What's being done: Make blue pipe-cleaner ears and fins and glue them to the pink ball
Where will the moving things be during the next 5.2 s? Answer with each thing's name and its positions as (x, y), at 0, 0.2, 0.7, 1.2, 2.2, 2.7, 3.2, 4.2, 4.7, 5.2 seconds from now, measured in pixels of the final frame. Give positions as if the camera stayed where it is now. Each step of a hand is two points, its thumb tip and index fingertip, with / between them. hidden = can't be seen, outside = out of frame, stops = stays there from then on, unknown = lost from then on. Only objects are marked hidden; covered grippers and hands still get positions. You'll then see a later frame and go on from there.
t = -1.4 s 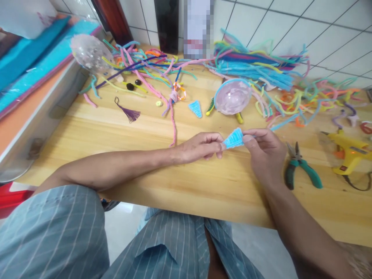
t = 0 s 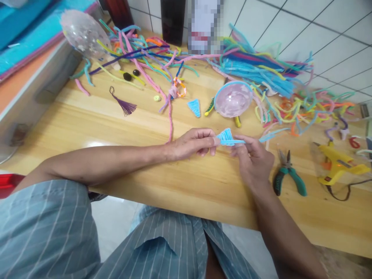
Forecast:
blue pipe-cleaner triangle: (226, 138) (224, 139) (225, 134) (217, 137) (219, 148) (211, 156) (210, 157) (211, 160) stops
green-handled pliers: (287, 170) (287, 170) (287, 170) (287, 170) (287, 170) (287, 170) (287, 170) (273, 168) (288, 181) (268, 184)
length of blue pipe cleaner: (267, 137) (265, 135) (262, 127) (266, 131) (263, 138) (224, 128) (217, 129) (217, 131) (220, 132) (220, 132)
left hand: (225, 141)/(214, 149) (216, 124)/(208, 144) (223, 135)/(214, 144) (224, 142)/(215, 146) (218, 146)/(218, 141) (216, 155)/(210, 155) (216, 153)/(209, 153) (217, 156)/(208, 156) (214, 156)/(211, 157) (212, 157)/(210, 159)
right hand: (236, 142)/(233, 136) (237, 142)/(231, 141) (226, 144)/(229, 156) (222, 144)/(219, 147) (230, 147)/(223, 146) (260, 167)/(275, 149) (286, 176)/(297, 173) (276, 176)/(275, 181) (291, 191)/(301, 181) (259, 191)/(276, 174)

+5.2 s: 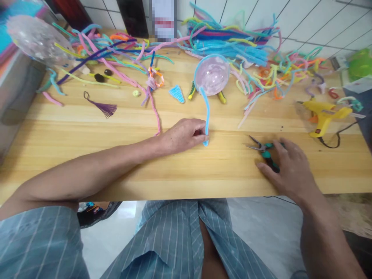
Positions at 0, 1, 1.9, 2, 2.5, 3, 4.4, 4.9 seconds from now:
green-handled pliers: (266, 150) (232, 151) (219, 147) (217, 146) (215, 146) (216, 147) (268, 140) (267, 137)
length of blue pipe cleaner: (208, 111) (218, 114) (218, 116) (218, 116) (218, 117) (216, 117) (219, 110) (220, 120)
left hand: (206, 138)/(205, 140) (205, 137)/(204, 141) (207, 136)/(205, 142) (207, 136)/(205, 142) (206, 136)/(203, 143) (204, 135)/(203, 142) (202, 141)/(208, 139) (203, 145)/(204, 148)
right hand: (260, 160)/(271, 140) (236, 159)/(235, 142) (226, 154)/(224, 135) (224, 154)/(223, 135) (222, 154)/(221, 137) (222, 153)/(221, 144) (270, 150)/(275, 128) (215, 136)/(216, 130)

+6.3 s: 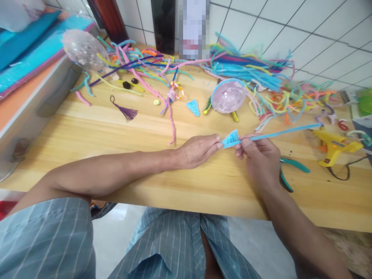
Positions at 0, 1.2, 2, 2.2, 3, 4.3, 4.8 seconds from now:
blue pipe-cleaner triangle: (231, 139) (229, 143) (221, 151) (224, 150) (222, 152) (223, 158) (222, 142)
length of blue pipe cleaner: (280, 133) (180, 111) stops
left hand: (223, 146)/(214, 150) (226, 148)/(216, 153) (229, 141)/(219, 144) (230, 143)/(221, 144) (228, 145)/(222, 148) (220, 154)/(217, 154) (218, 130)/(216, 130)
right hand: (240, 137)/(240, 139) (223, 137)/(222, 136) (217, 146)/(221, 147) (219, 146)/(223, 146) (226, 145)/(224, 144) (224, 150)/(221, 151) (225, 144)/(223, 147)

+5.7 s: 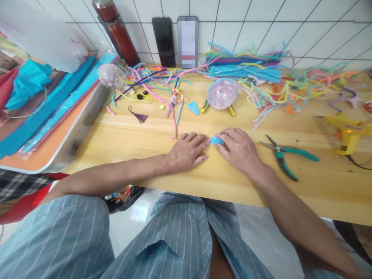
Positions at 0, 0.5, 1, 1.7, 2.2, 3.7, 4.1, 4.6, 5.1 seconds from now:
blue pipe-cleaner triangle: (216, 141) (217, 141) (216, 141) (218, 141) (216, 143) (215, 137) (212, 133) stops
left hand: (207, 157)/(209, 141) (205, 158)/(208, 142) (204, 155)/(208, 140) (211, 162)/(210, 141) (214, 166)/(210, 138) (213, 144)/(210, 142) (213, 131)/(209, 131) (212, 129)/(210, 134) (212, 125)/(208, 133)
right hand: (218, 142)/(213, 139) (217, 142)/(213, 139) (214, 141)/(212, 140) (214, 141)/(213, 138) (230, 127)/(228, 124) (219, 139)/(222, 141) (214, 136)/(221, 136) (212, 132)/(217, 135) (212, 133)/(214, 137)

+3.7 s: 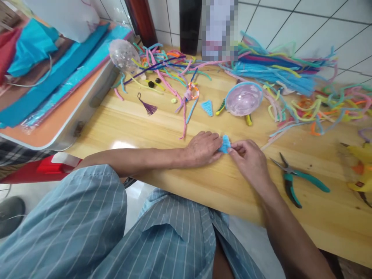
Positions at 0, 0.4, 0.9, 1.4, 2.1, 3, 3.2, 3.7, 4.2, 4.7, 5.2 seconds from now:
blue pipe-cleaner triangle: (224, 145) (224, 142) (223, 143) (222, 142) (230, 138) (231, 138) (232, 139) (231, 137) (232, 134) stops
left hand: (221, 152)/(217, 148) (225, 140)/(220, 139) (224, 138)/(220, 142) (226, 135)/(219, 141) (224, 146)/(224, 142) (226, 147)/(223, 144) (226, 148)/(223, 145) (225, 147)/(222, 144) (224, 142)/(222, 138) (227, 138)/(223, 135) (227, 136)/(221, 139)
right hand: (228, 147)/(231, 149) (224, 145)/(232, 145) (223, 140)/(227, 144) (223, 141)/(225, 146) (232, 137)/(235, 144) (227, 147)/(230, 155) (227, 147)/(231, 155) (225, 146)/(229, 154) (226, 143)/(226, 151) stops

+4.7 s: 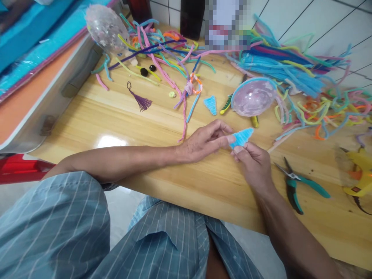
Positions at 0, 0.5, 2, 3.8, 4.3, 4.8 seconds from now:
blue pipe-cleaner triangle: (241, 138) (240, 137) (236, 145) (239, 152) (266, 153) (276, 153)
left hand: (237, 144)/(230, 139) (238, 142)/(228, 143) (241, 146)/(228, 152) unknown
right hand: (232, 148)/(234, 157) (233, 146)/(236, 158) (237, 145)/(236, 159) (248, 146)/(247, 162) (281, 152)/(260, 168) (285, 159)/(261, 172)

